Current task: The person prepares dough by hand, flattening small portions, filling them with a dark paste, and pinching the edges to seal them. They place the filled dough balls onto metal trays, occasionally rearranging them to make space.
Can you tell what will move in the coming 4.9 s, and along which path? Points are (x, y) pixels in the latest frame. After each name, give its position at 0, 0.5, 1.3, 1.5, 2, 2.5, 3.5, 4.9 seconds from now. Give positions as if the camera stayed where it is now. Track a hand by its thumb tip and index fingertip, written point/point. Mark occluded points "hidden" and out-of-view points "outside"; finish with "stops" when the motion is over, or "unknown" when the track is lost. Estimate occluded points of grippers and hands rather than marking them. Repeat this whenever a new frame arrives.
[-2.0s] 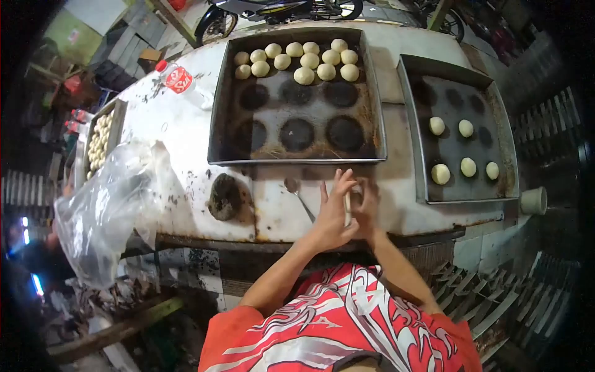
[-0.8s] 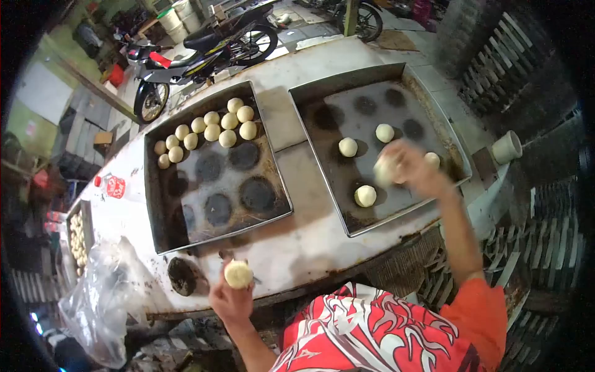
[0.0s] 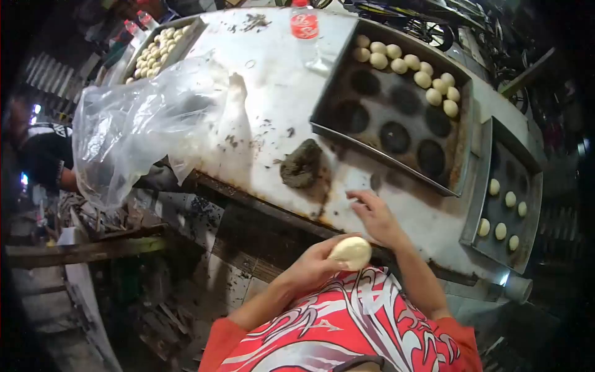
pale dough ball: (351, 253) (279, 212) (360, 223) (381, 233) (423, 215) (426, 227) (513, 156) hidden
pale dough ball: (362, 55) (362, 55) (362, 55) (362, 55) (362, 55) (362, 55) (407, 228) (293, 223)
left hand: (350, 258)/(361, 234) (275, 222)/(281, 197) (354, 230)/(357, 209) (388, 230)/(377, 212) (423, 218)/(430, 204) (389, 95)/(403, 78) (396, 225)/(404, 212) (290, 237)/(289, 211)
right hand: (362, 198)/(353, 190) (333, 175)/(327, 161) (362, 244)/(363, 217) (400, 270)/(407, 251) (428, 247)/(427, 236) (418, 219)/(423, 219) (510, 156)/(515, 152) (330, 178)/(321, 172)

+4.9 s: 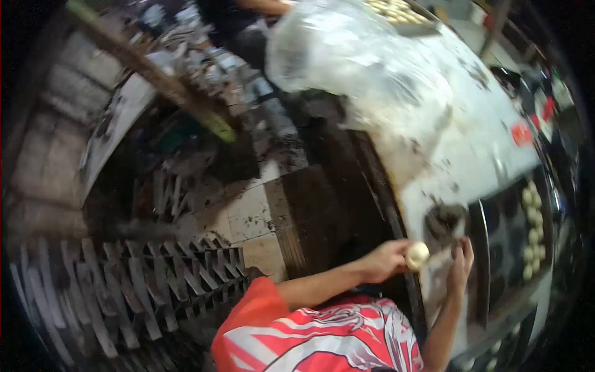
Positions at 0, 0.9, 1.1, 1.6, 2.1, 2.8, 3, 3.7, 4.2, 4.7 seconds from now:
pale dough ball: (417, 254) (459, 311) (465, 324) (476, 350) outside (509, 350) stops
pale dough ball: (528, 255) (528, 255) (528, 255) (528, 255) (525, 276) (469, 339) (422, 288) (407, 249) (454, 331) (477, 359)
left hand: (410, 262)/(424, 244) (468, 321)/(478, 309) (457, 326)/(474, 323) (511, 263)/(520, 260) (528, 279)/(530, 273) (458, 341)/(469, 328) (420, 289)/(433, 279) (402, 251)/(417, 241) (456, 330)/(467, 312) (457, 332)/(481, 330)
right hand: (456, 247)/(455, 237) (448, 333)/(458, 327) (454, 340)/(458, 337) (459, 320)/(464, 320) outside (492, 330)/(492, 319) (458, 265)/(464, 256) (447, 263)/(445, 255) (458, 339)/(467, 336) (464, 329)/(471, 327)

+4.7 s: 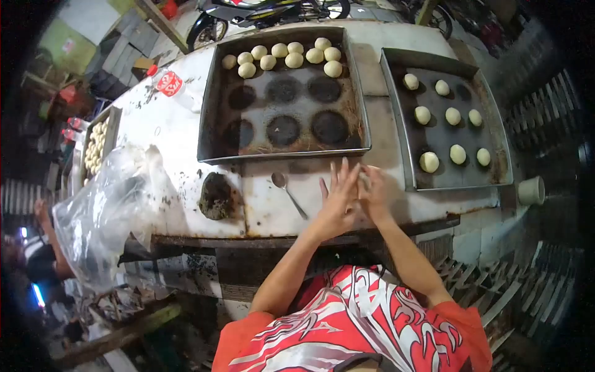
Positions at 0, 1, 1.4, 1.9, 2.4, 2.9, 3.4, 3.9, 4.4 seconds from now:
pale dough ball: (389, 179) (494, 105) (476, 96) (462, 91) stops
pale dough ball: (333, 69) (345, 71) (322, 195) (250, 244) (216, 250) (253, 231) (284, 218) (299, 212) (309, 207)
pinch of dark paste: hidden hidden hidden hidden (233, 209) (241, 144) (292, 141) (355, 141) (420, 144)
left hand: (341, 202)/(351, 166) (347, 66)/(346, 60) (327, 183)/(323, 172) (234, 251)/(244, 233) (197, 265)/(206, 241) (245, 247)/(239, 220) (290, 229)/(283, 204) (307, 221)/(301, 196) (303, 217)/(306, 191)
right hand: (355, 182)/(357, 170) (495, 104)/(495, 95) (452, 74)/(456, 71) (240, 205)/(237, 199) (240, 207)/(229, 198) (248, 131)/(239, 135) (433, 128)/(428, 123) (440, 138)/(439, 133) (421, 157)/(412, 142)

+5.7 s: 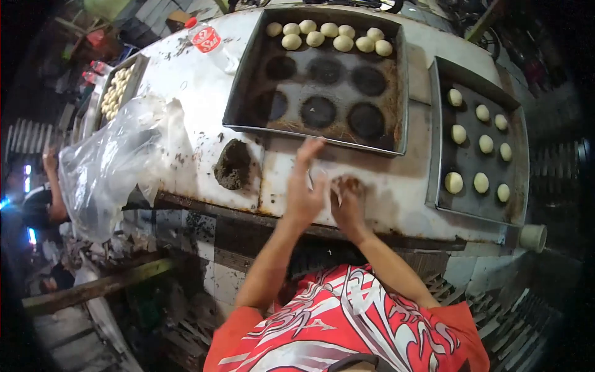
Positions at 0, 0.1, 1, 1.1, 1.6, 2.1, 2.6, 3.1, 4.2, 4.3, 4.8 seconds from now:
pale dough ball: (291, 42) (291, 42) (219, 124) (233, 176) (243, 255) (225, 203) (310, 210) hidden (364, 113) (357, 117) (364, 117)
pale dough ball: (315, 38) (315, 38) (315, 38) (315, 38) (315, 38) (315, 38) (315, 38) (315, 38) (248, 115) (246, 170) (232, 245)
left hand: (324, 168)/(323, 139) (292, 128)/(293, 107) (198, 124)/(217, 108) (225, 176)/(233, 160) (238, 269)/(237, 245) (209, 209)/(220, 194) (307, 213)/(307, 185) (359, 193)/(374, 165) (227, 110)/(247, 99) (236, 163)/(248, 153) (221, 253)/(227, 232)
right hand: (342, 189)/(344, 184) (348, 212)/(348, 208) (297, 104)/(302, 92) (285, 113)/(288, 105) (232, 192)/(225, 181) (243, 188)/(246, 180) (310, 210)/(315, 203) (385, 186)/(385, 184) (355, 104)/(364, 99) (345, 107)/(359, 100) (236, 194)/(232, 178)

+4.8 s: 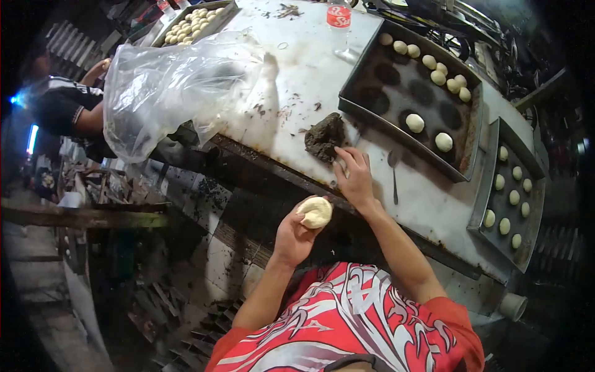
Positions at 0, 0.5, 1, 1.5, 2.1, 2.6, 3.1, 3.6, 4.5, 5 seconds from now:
pale dough ball: (314, 212) (286, 189) (362, 178) (428, 198) (422, 167) (414, 138) (376, 97) stops
pale dough ball: (400, 46) (400, 46) (400, 46) (400, 46) (401, 47) (414, 58) (335, 185) (310, 206) (365, 155) (433, 194)
left hand: (307, 215)/(317, 196) (278, 195)/(285, 175) (366, 168)/(369, 164) (437, 197)/(440, 183) (411, 50)/(410, 47) (404, 36)/(404, 36) (338, 174)/(338, 162) (299, 207)/(306, 190) (372, 147)/(368, 133) (436, 197)/(444, 178)
right hand: (336, 162)/(338, 146) (344, 164)/(346, 155) (368, 198)/(374, 182) (438, 226)/(441, 220) (439, 201)/(445, 203) (410, 122)/(417, 117) (335, 140)/(334, 132) (333, 136)/(331, 127) (382, 167)/(383, 153) (437, 225)/(440, 216)

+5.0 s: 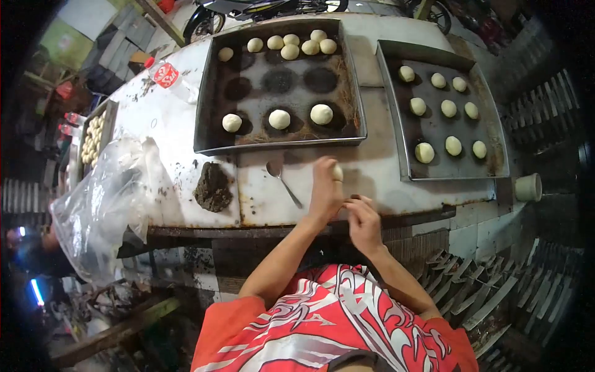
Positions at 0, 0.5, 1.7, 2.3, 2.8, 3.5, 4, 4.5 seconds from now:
pale dough ball: (337, 174) (355, 207) (274, 83) stops
pale dough ball: (255, 45) (256, 45) (254, 228) (236, 241) (249, 198) (326, 187) hidden hidden
left hand: (331, 180)/(329, 156) (235, 46)/(241, 39) (234, 235)/(229, 219) (196, 249)/(201, 234) (196, 213)/(209, 194) (326, 196)/(319, 173) (261, 98)/(268, 74) (299, 51)/(298, 43)
right hand: (350, 207)/(346, 197) (343, 196)/(345, 190) (235, 151)/(227, 147) (209, 181)/(202, 174) (208, 210)/(207, 197) (335, 222)/(336, 213) (309, 197)/(310, 190) (326, 197)/(329, 188)

